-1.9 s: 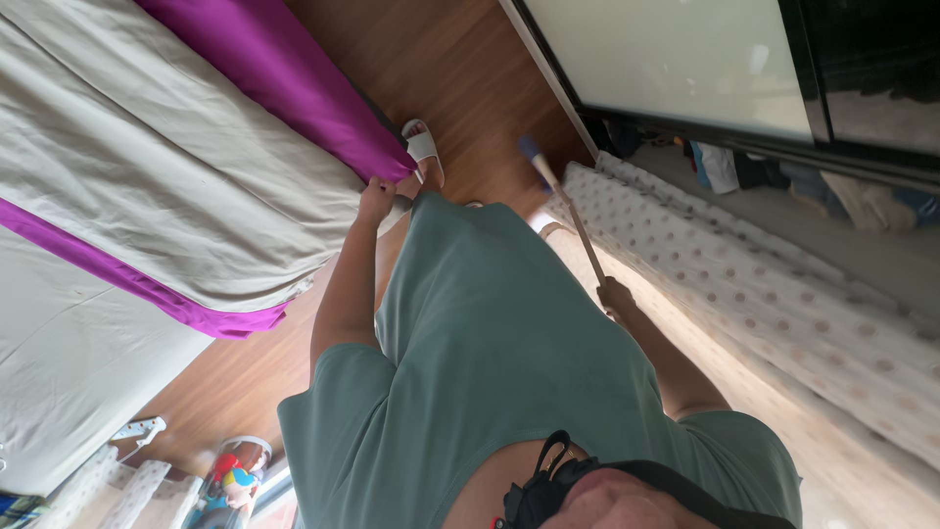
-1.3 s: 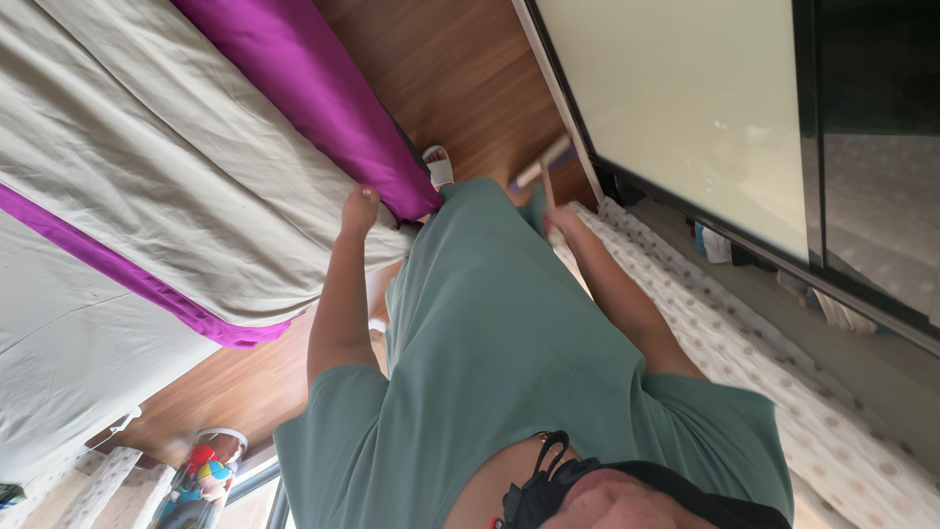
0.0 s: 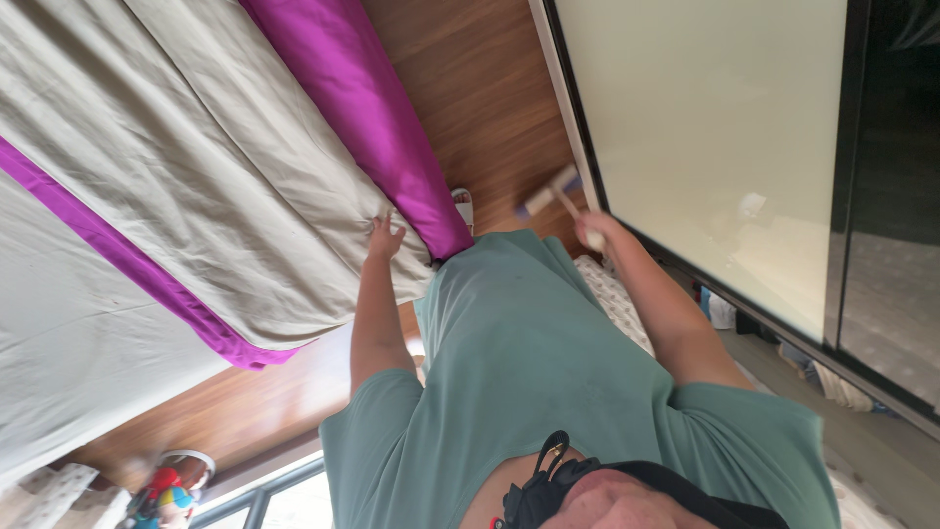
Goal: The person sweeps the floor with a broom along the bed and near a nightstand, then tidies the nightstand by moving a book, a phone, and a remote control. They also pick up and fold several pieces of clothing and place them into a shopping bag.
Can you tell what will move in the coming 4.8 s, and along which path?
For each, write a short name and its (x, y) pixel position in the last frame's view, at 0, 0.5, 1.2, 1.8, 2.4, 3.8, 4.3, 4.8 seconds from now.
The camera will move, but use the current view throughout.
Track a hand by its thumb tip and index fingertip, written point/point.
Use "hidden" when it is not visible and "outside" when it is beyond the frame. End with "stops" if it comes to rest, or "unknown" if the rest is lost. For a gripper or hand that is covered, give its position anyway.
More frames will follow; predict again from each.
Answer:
cream broom with blue bristles: (568, 206) (532, 104) (516, 101) (507, 99) (455, 29) (543, 53) outside outside
left hand: (410, 222)/(389, 204) (411, 228)/(396, 215) (443, 201)/(429, 196) (452, 211)/(438, 208) (459, 221)/(446, 220) (316, 9)/(306, 2) (322, 29)/(315, 23) outside
right hand: (569, 211)/(572, 221) (566, 161)/(567, 171) (581, 110)/(571, 105) (576, 107)/(566, 105) (504, 37)/(500, 35) (555, 60)/(568, 78) outside outside

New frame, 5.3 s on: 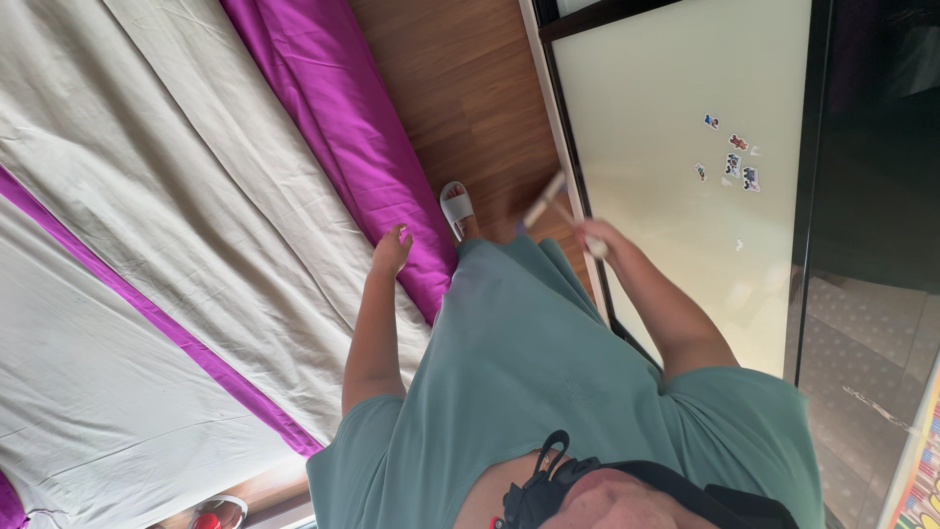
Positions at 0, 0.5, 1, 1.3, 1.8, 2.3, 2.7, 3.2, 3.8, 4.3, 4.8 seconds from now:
cream broom with blue bristles: (566, 217) (498, 34) (475, 164) (490, 166) outside (476, 128) outside outside outside (522, 44) outside
left hand: (412, 234)/(404, 222) (409, 243)/(400, 230) (408, 230)/(397, 218) (407, 209)/(395, 201) (431, 187)/(420, 182) (429, 182)/(417, 179) (435, 185)/(423, 183) (426, 170)/(413, 166) (310, 13)/(300, 5) outside outside
right hand: (569, 221)/(570, 228) (509, 82)/(506, 77) (533, 209)/(527, 193) (528, 183)/(524, 175) (511, 3)/outside (519, 115)/(506, 114) outside outside (542, 26)/(546, 51) (535, 56)/(538, 66) outside

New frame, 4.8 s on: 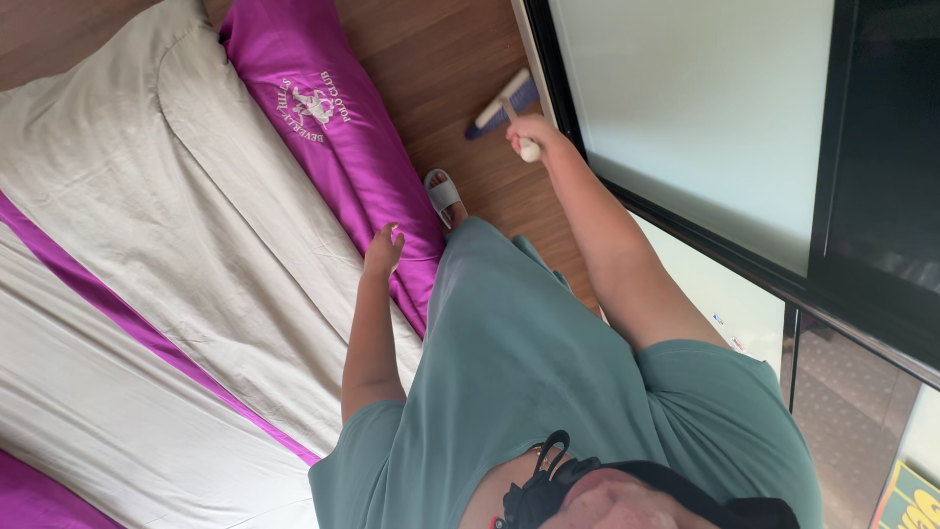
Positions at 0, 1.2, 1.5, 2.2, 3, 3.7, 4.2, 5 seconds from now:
cream broom with blue bristles: (511, 115) (552, 208) (494, 89) (530, 165) (485, 74) (454, 147) outside outside
left hand: (402, 233)/(395, 221) (397, 219)/(389, 206) (389, 227)/(381, 215) (382, 224)/(374, 212) (373, 227)/(364, 215) (382, 196)/(371, 188) (408, 169)/(397, 164) (382, 120)/(369, 114)
right hand: (504, 131)/(507, 131) (550, 216)/(559, 236) (494, 111)/(492, 120) (559, 205)/(558, 214) (518, 125)/(516, 121) (489, 147)/(486, 152) outside outside

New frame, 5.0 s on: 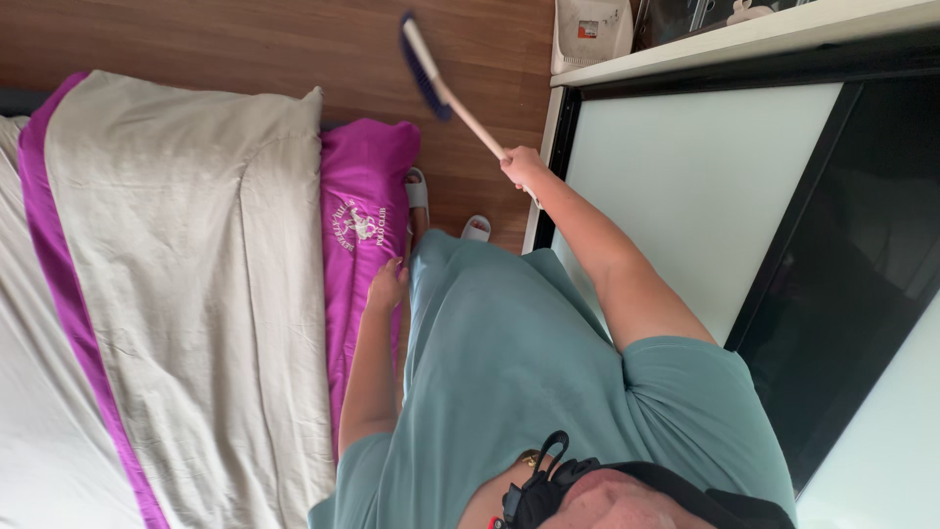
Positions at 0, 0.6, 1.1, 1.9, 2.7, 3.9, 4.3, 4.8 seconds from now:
cream broom with blue bristles: (473, 125) (512, 192) (505, 165) (529, 136) (376, 94) outside outside outside
left hand: (406, 268)/(398, 255) (347, 157)/(341, 142) (363, 168)/(362, 153) (351, 168)/(348, 154) (334, 181)/(328, 169) (399, 104)/(386, 97) (373, 89)/(360, 84) (241, 67)/(231, 66)
right hand: (504, 161)/(500, 154) (540, 264)/(532, 265) (496, 182)/(488, 191) (524, 171)/(524, 178) (422, 155)/(419, 156) outside outside outside

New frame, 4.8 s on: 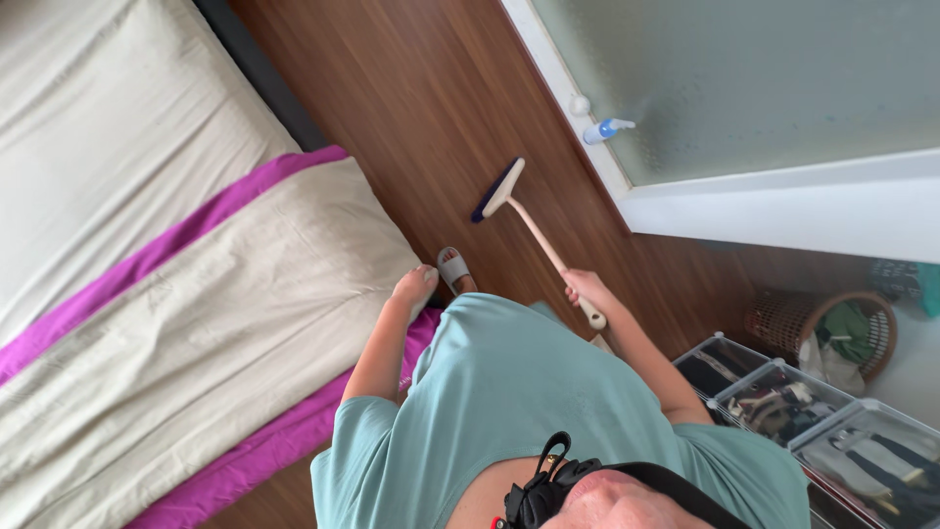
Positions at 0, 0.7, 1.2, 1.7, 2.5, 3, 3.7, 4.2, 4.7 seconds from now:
cream broom with blue bristles: (538, 235) (483, 59) outside outside outside (430, 20) (472, 148) (415, 41) (442, 61)
left hand: (438, 273)/(431, 260) (398, 171)/(390, 164) (348, 33)/(342, 32) outside outside outside outside outside outside
right hand: (560, 270)/(557, 277) (509, 101)/(512, 110) outside outside (448, 8)/(440, 19) (390, 65)/(393, 71) (438, 166)/(436, 168) (386, 80)/(390, 87) (427, 84)/(424, 91)

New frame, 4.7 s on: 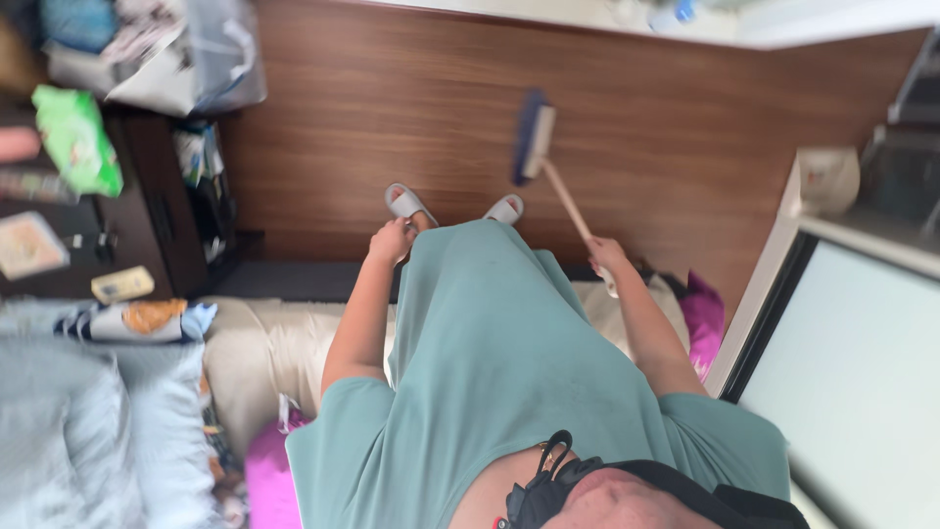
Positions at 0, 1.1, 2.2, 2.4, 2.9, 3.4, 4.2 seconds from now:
cream broom with blue bristles: (566, 198) (292, 198) (188, 297) (174, 290) (162, 277) (156, 286) (172, 296)
pink bottle: (16, 144) (16, 144) (16, 144) (16, 144) (16, 144) (16, 144) outside
left hand: (414, 230)/(408, 217) (336, 230)/(315, 201) (180, 303)/(178, 306) (164, 302)/(160, 306) (156, 281)/(149, 290) (148, 299)/(151, 303) (160, 285)/(174, 312)
right hand: (584, 235)/(578, 234) (354, 197)/(360, 207) (207, 137)/(215, 144) (186, 141)/(195, 146) (162, 125)/(173, 131) (45, 97)/(42, 84) outside

